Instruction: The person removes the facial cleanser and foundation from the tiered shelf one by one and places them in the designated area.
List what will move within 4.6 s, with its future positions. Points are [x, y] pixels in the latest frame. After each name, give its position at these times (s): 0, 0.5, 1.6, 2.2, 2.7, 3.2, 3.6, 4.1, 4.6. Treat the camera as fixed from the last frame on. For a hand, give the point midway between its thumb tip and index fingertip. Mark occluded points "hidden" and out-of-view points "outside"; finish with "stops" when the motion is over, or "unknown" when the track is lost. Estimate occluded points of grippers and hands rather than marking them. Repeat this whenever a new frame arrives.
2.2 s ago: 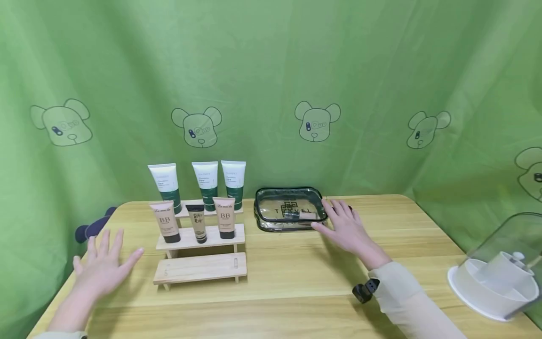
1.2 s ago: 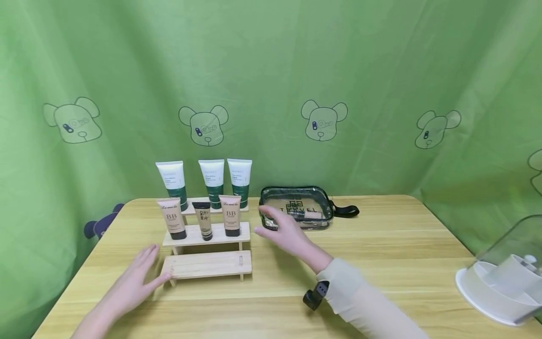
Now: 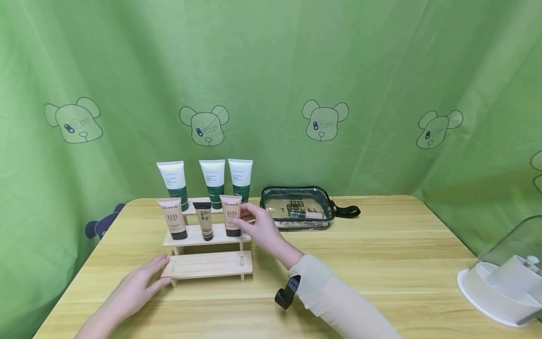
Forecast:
pink BB cream tube: [232, 216] [245, 217] [281, 261] stops
right hand: [248, 215] [260, 217] [294, 255] [298, 255] [300, 253] [289, 231] [263, 223] [234, 221] [221, 219]

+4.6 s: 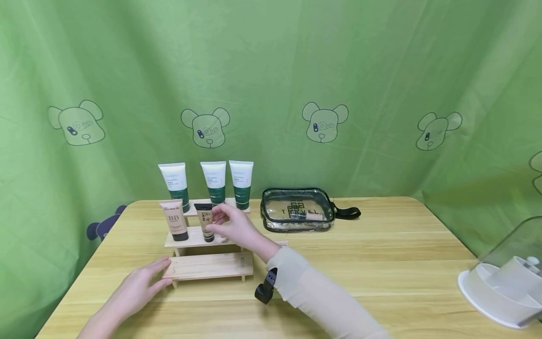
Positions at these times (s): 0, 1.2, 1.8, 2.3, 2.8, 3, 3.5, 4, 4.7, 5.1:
slim beige and black foundation tube: [206, 222] [218, 224] [278, 235] [306, 251] [312, 262] stops
right hand: [222, 220] [235, 223] [292, 234] [319, 248] [324, 256] [324, 256] [326, 256] [328, 254] [328, 246] [297, 236]

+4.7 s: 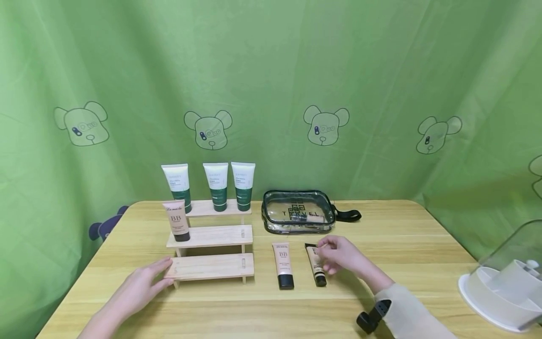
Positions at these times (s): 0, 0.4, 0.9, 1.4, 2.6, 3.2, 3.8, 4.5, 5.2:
pink BB cream tube: [178, 221] [178, 221] [178, 221] [178, 221] [178, 221] [189, 219] [237, 224] [317, 232] [353, 259]
right hand: [328, 247] [297, 237] [248, 232] [216, 220] [194, 219] [206, 216] [252, 223] [331, 230] [366, 252]

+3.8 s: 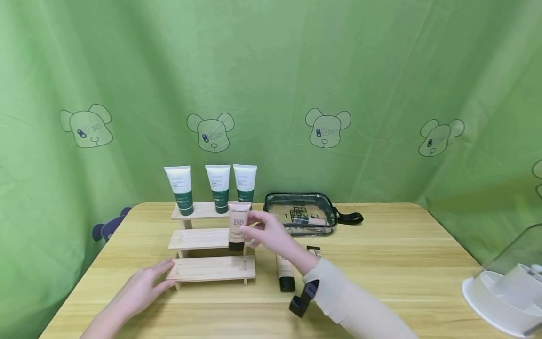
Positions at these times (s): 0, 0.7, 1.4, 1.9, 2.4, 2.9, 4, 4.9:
pink BB cream tube: [238, 226] [318, 234] [355, 261] [358, 265] stops
right hand: [253, 225] [333, 232] [368, 255] [370, 258] [373, 258] [375, 254] [306, 186] [263, 176]

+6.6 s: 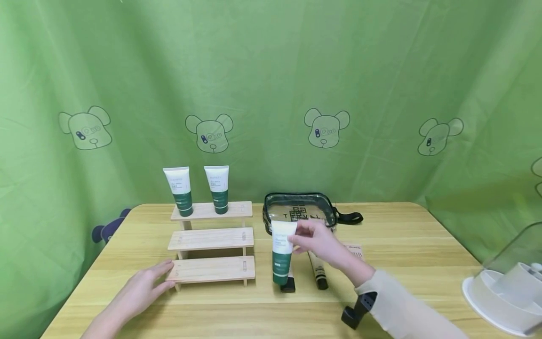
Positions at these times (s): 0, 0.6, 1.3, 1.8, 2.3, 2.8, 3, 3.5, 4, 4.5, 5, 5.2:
white and green cleanser tube: [282, 251] [290, 308] [292, 322] [294, 324] stops
right hand: [300, 237] [306, 293] [307, 310] [309, 311] [313, 305] [304, 248] [291, 226] [260, 192] [242, 176] [236, 179] [239, 181] [241, 181]

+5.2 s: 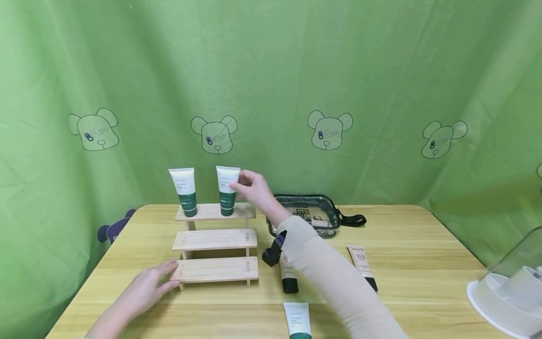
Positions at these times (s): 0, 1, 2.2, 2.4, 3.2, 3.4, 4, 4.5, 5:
white and green cleanser tube: [228, 191] [276, 225] [325, 308] [329, 314] [335, 322] stops
right hand: [245, 182] [294, 214] [342, 299] [347, 306] [354, 318] [357, 318] [361, 318] [345, 275] [305, 229]

